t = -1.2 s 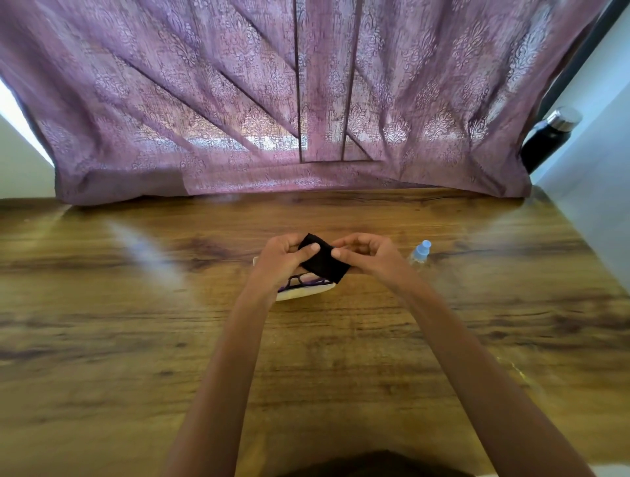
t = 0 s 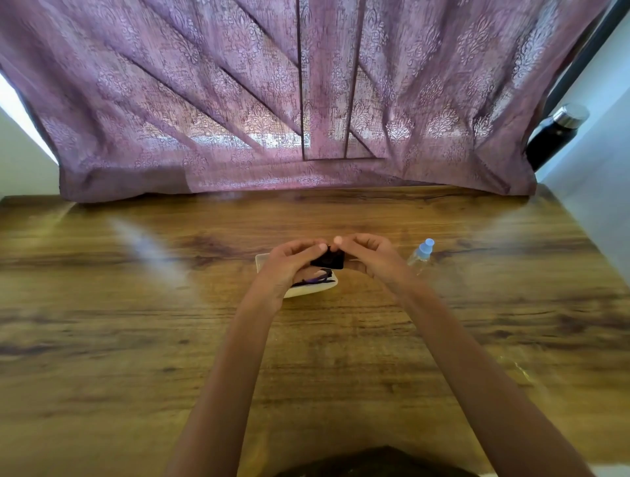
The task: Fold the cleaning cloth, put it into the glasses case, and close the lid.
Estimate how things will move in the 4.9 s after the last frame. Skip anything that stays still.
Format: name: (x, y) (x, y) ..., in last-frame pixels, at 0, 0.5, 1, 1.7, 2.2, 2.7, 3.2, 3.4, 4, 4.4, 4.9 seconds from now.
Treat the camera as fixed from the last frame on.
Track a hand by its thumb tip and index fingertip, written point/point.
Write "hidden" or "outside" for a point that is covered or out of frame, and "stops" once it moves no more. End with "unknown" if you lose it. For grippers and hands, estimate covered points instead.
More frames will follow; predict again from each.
black cleaning cloth: (329, 259) (324, 257) (328, 259) (327, 274) (330, 284) (328, 285) (330, 284) (330, 284) (330, 284) hidden hidden
translucent plastic glasses case: (300, 279) (300, 279) (297, 274) (316, 279) (327, 277) (325, 276) (328, 278) (328, 277) (329, 283) stops
left hand: (324, 246)/(328, 244) (319, 255)/(319, 241) (278, 243)/(268, 241) (283, 259)/(281, 257) (295, 263)/(293, 260) (295, 262)/(293, 263) (297, 265)/(293, 258) (316, 299)/(291, 252) (305, 310)/(289, 256) (304, 305)/(294, 264) (303, 299)/(307, 268)
right hand: (336, 244)/(330, 247) (332, 257)/(332, 246) (334, 257)/(335, 249) (334, 271)/(339, 262) (335, 279)/(342, 269) (332, 283)/(326, 271) (363, 252)/(357, 241) (366, 251)/(359, 243) (369, 264)/(362, 255) (363, 298)/(357, 273) (356, 298)/(349, 270)

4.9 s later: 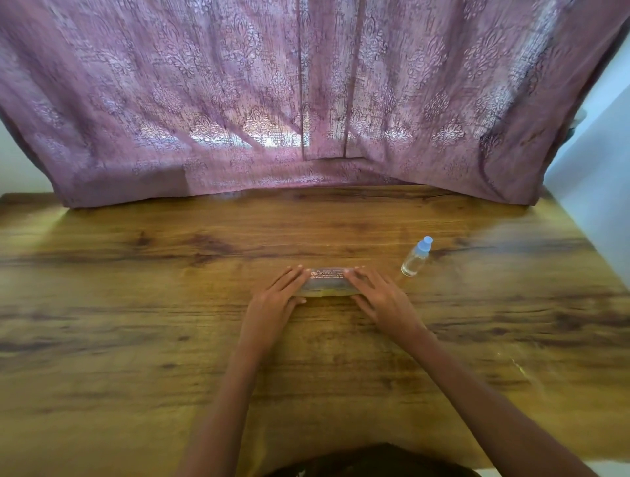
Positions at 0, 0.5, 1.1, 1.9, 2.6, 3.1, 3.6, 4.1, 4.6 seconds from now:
translucent plastic glasses case: (327, 282) (327, 285) (327, 278) (327, 243) stops
small clear spray bottle with blue cap: (416, 257) (416, 257) (416, 257) (416, 257) (416, 257) (418, 253) (391, 233) (380, 229) (380, 230)
left hand: (302, 297)/(306, 266) (304, 301)/(306, 270) (301, 295)/(294, 260) (307, 254)/(299, 228) (304, 256)/(293, 227) stops
right hand: (355, 296)/(348, 268) (357, 298)/(349, 273) (352, 290)/(349, 257) (348, 255)/(348, 228) (390, 229)/(403, 208) (404, 266)/(426, 247) (380, 247)/(394, 238) (371, 245)/(387, 229) (371, 246)/(390, 226)

